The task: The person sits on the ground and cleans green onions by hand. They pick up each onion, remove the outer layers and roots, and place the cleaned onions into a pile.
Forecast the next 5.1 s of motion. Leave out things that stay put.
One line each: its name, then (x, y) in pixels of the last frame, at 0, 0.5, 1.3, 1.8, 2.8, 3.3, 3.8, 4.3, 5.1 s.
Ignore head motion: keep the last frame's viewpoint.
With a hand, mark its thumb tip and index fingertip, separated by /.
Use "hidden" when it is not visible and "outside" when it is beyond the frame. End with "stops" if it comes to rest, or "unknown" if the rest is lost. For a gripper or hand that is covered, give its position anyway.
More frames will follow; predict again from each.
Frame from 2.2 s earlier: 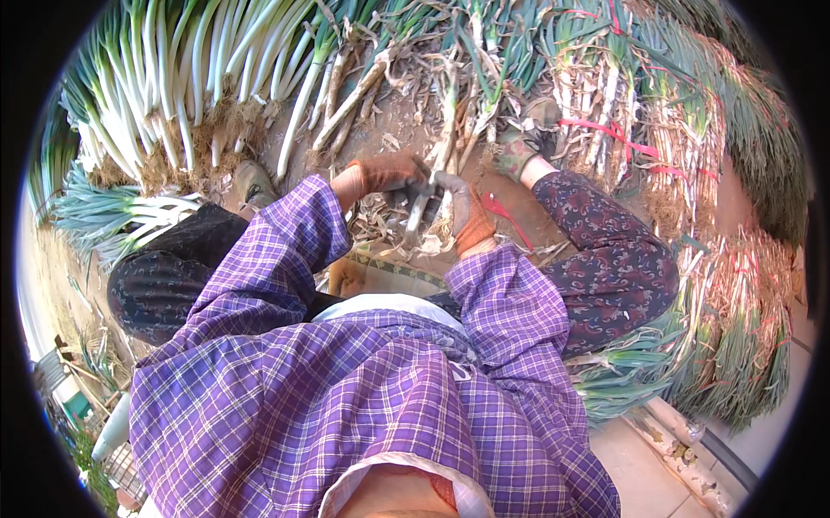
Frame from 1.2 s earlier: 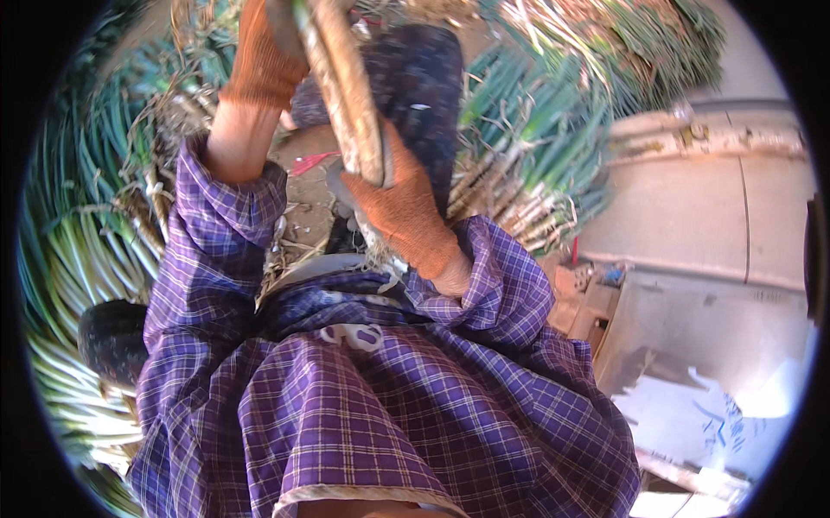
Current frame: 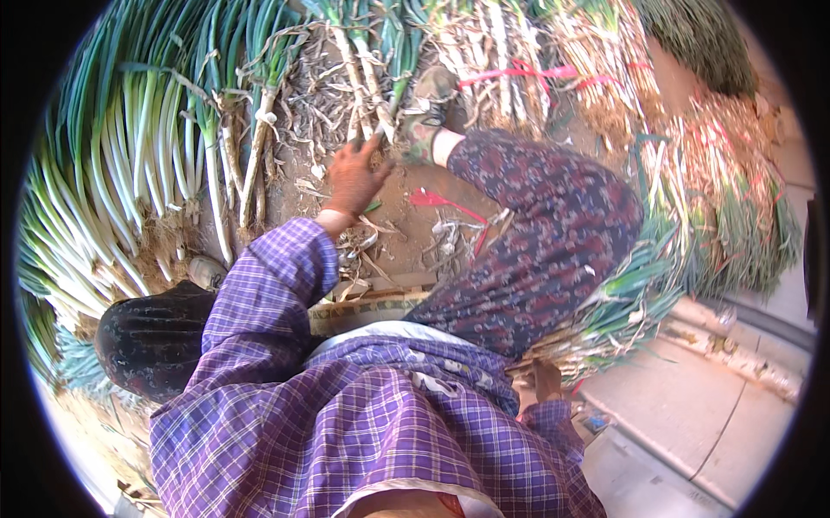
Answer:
green onion with long thick leaves: (368, 75) (335, 71) (361, 156) (382, 120) (366, 148) (365, 169) (467, 116) (429, 65) (385, 88)
left hand: (392, 165)/(378, 136) (337, 94)/(338, 86) (298, 288)/(289, 272) (348, 112)/(353, 117) (361, 149)/(367, 158) (346, 171)/(345, 178) (259, 267)/(256, 268) (385, 202)/(385, 195) (342, 273)/(349, 272)
right hand: (531, 363)/(531, 363) (563, 215)/(568, 181) (390, 91)/(377, 91) (434, 66)/(413, 66) (400, 113)/(380, 109) (396, 109)/(389, 106) (573, 53)/(558, 46) outside (361, 94)/(358, 109)

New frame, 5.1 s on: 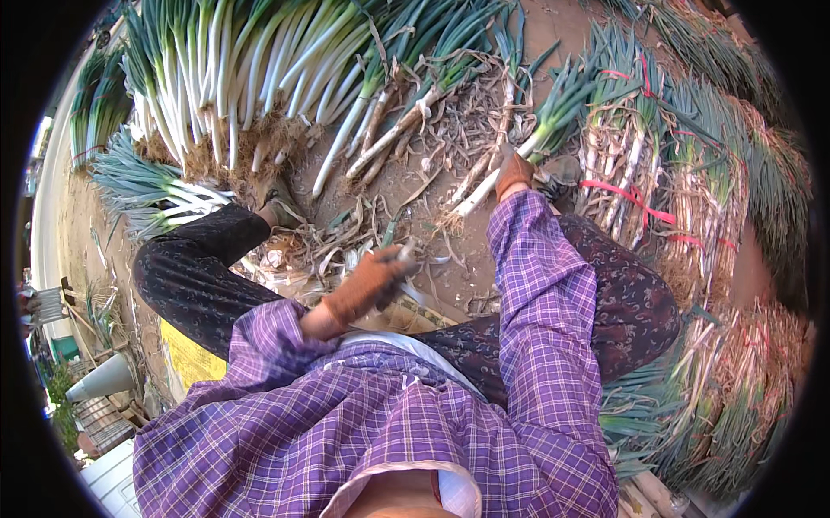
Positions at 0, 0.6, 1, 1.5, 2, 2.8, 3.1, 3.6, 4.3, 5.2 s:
green onion with long thick leaves: (527, 150) outside (191, 67) hidden hidden hidden hidden hidden hidden hidden
slender green onion: (507, 106) (507, 106) (507, 106) (507, 106) (473, 77) (462, 161) (486, 140) (477, 111) (497, 142) (481, 181)
left hand: (412, 262)/(415, 267) (358, 94)/(361, 89) (207, 85)/(206, 82) (424, 129)/(424, 112) (446, 131)/(451, 117) (481, 140)/(475, 127) (408, 220)/(405, 219) (475, 95)/(473, 90) (382, 206)/(387, 202) (486, 155)/(486, 163)
right hand: (506, 143)/(498, 152) (368, 31)/(378, 34) (444, 186)/(443, 191) (426, 203)/(421, 207) (469, 203)/(460, 202) (424, 242)/(426, 247) (447, 230)/(457, 236) (425, 248)/(443, 236) (449, 221)/(451, 225) (533, 156)/(520, 150)

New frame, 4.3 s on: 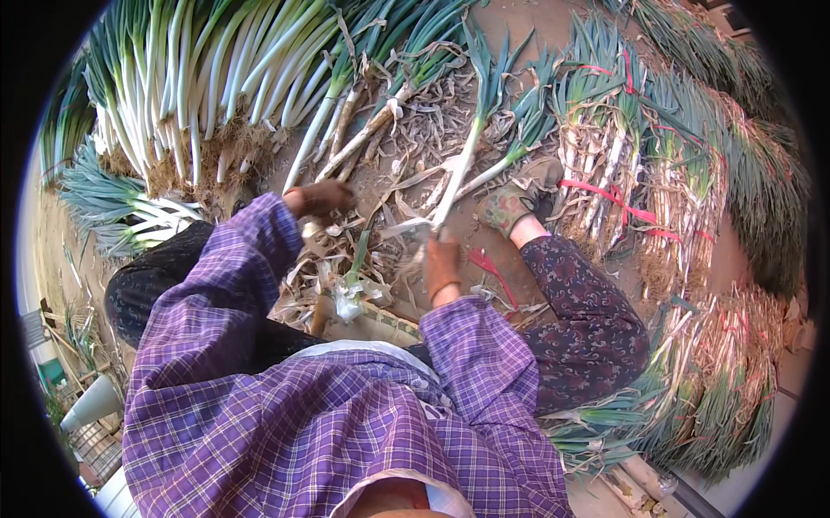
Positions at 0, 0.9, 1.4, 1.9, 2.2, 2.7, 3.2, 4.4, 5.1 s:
slender green onion: (471, 142) (455, 186) (549, 203) (519, 174) (509, 145) (483, 140) (475, 151) (468, 137) outside
left hand: (351, 214)/(356, 208) (461, 160)/(461, 167) (341, 264)/(344, 258) (414, 220)/(413, 193) (450, 229)/(450, 234) (432, 248)/(431, 258) (382, 305)/(386, 307) (351, 222)/(343, 204) (328, 132)/(319, 88)
right hand: (423, 228)/(425, 231) (510, 158)/(496, 151) (650, 191)/(630, 179) (622, 138)/(603, 130) (567, 93)/(550, 96) (465, 138)/(457, 152) (463, 151)/(466, 152) (436, 152)/(432, 162) outside

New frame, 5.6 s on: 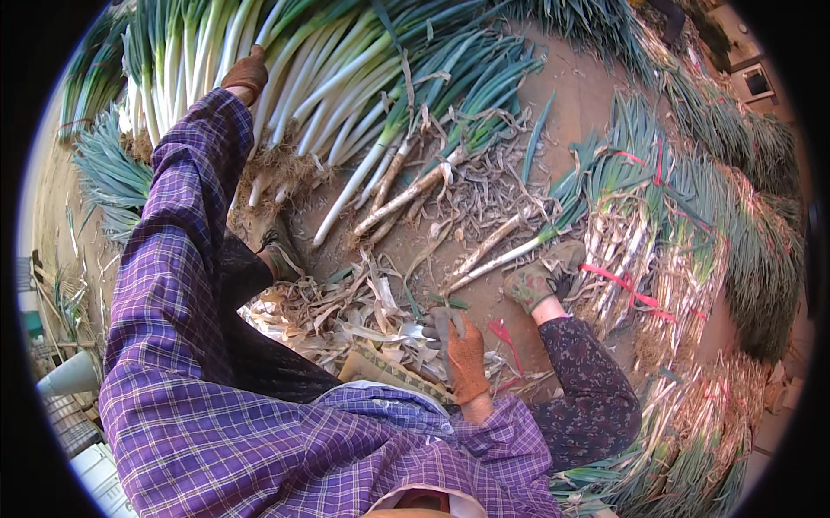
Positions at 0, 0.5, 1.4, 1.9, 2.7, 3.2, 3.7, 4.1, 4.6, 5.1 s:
thick green onion with bent leaf: (434, 175) (442, 176) (481, 237) (480, 234) (501, 243) (479, 239) (494, 258) (494, 287) (561, 270) (514, 273)
left hand: (257, 64)/(258, 53) (408, 205)/(400, 198) (490, 212)/(485, 209) (430, 239)/(423, 224) (468, 276)/(456, 277) (443, 244)/(453, 233) (450, 276)/(460, 263) (498, 278)/(494, 278) (378, 253)/(374, 255) (509, 287)/(516, 269)
right hand: (442, 320)/(438, 311) (436, 317)/(429, 313) (405, 328)/(409, 322) (430, 322)/(447, 321) (458, 313)/(464, 311) (418, 312)/(428, 312) (549, 237)/(537, 233) (534, 270)/(524, 261) (645, 269)/(625, 255) (570, 257)/(556, 248)

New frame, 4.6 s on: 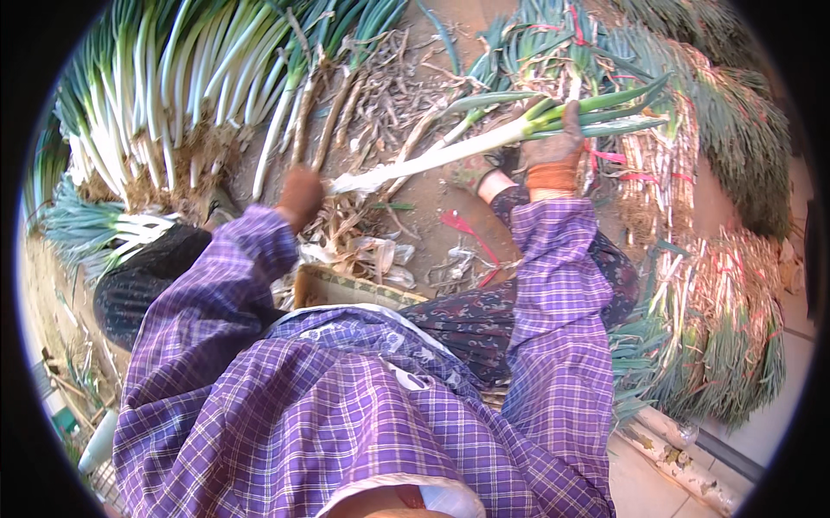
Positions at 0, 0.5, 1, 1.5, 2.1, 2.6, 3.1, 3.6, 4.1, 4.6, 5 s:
thick green onion with bent leaf: (493, 139) (438, 152) (425, 170) (427, 171) (422, 165) (416, 164) (481, 122) (441, 151) (410, 170) (411, 173) (400, 183)
left hand: (313, 186)/(311, 189) (436, 165)/(437, 145) (401, 190)/(398, 185) (386, 200)/(389, 184) (413, 173)/(417, 172) (407, 186)/(405, 163) (269, 252)/(265, 253) (432, 137)/(426, 148) (401, 164)/(405, 167) (401, 157)/(412, 155) (388, 173)/(400, 176)
right hand: (578, 104)/(551, 99) (489, 116)/(474, 115) (479, 135)/(457, 132) (485, 133)/(468, 130) (461, 132)/(449, 131) (452, 129)/(445, 128) (551, 86)/(535, 87) (499, 124)/(481, 119) (465, 129)/(442, 122) (472, 127)/(444, 122) (445, 135)/(426, 130)

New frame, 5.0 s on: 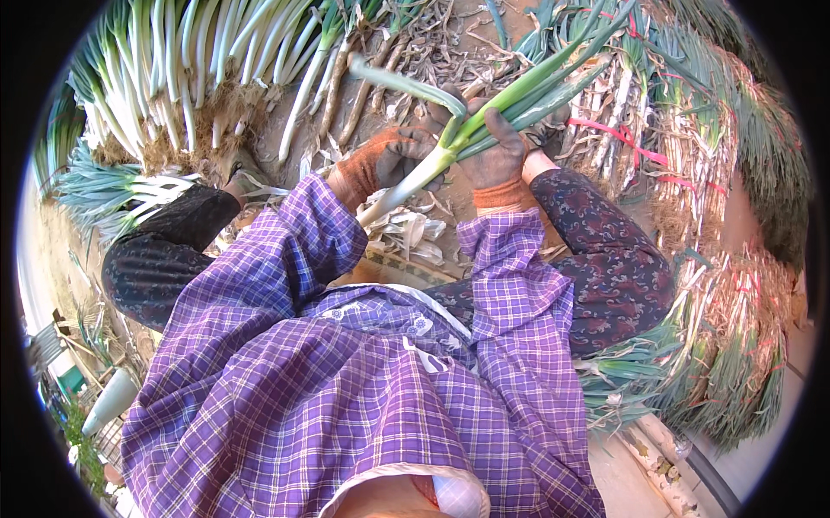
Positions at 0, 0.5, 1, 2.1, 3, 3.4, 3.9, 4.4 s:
thick green onion with bent leaf: (441, 157) (476, 145) (437, 135) (448, 125) (513, 127) (480, 125) (530, 128) (562, 99)
left hand: (428, 144)/(440, 148) (434, 175)/(453, 159) (408, 156)/(401, 140) (444, 142)/(448, 132) (412, 111)/(410, 94) (428, 114)/(435, 115) (374, 82)/(381, 87) (421, 111)/(429, 101)
right hand: (495, 112)/(474, 104) (574, 119)/(542, 98) (455, 125)/(455, 114) (523, 93)/(486, 83) (581, 98)/(560, 91) (549, 80)/(525, 65) (620, 89)/(592, 70) (665, 76)/(634, 52)

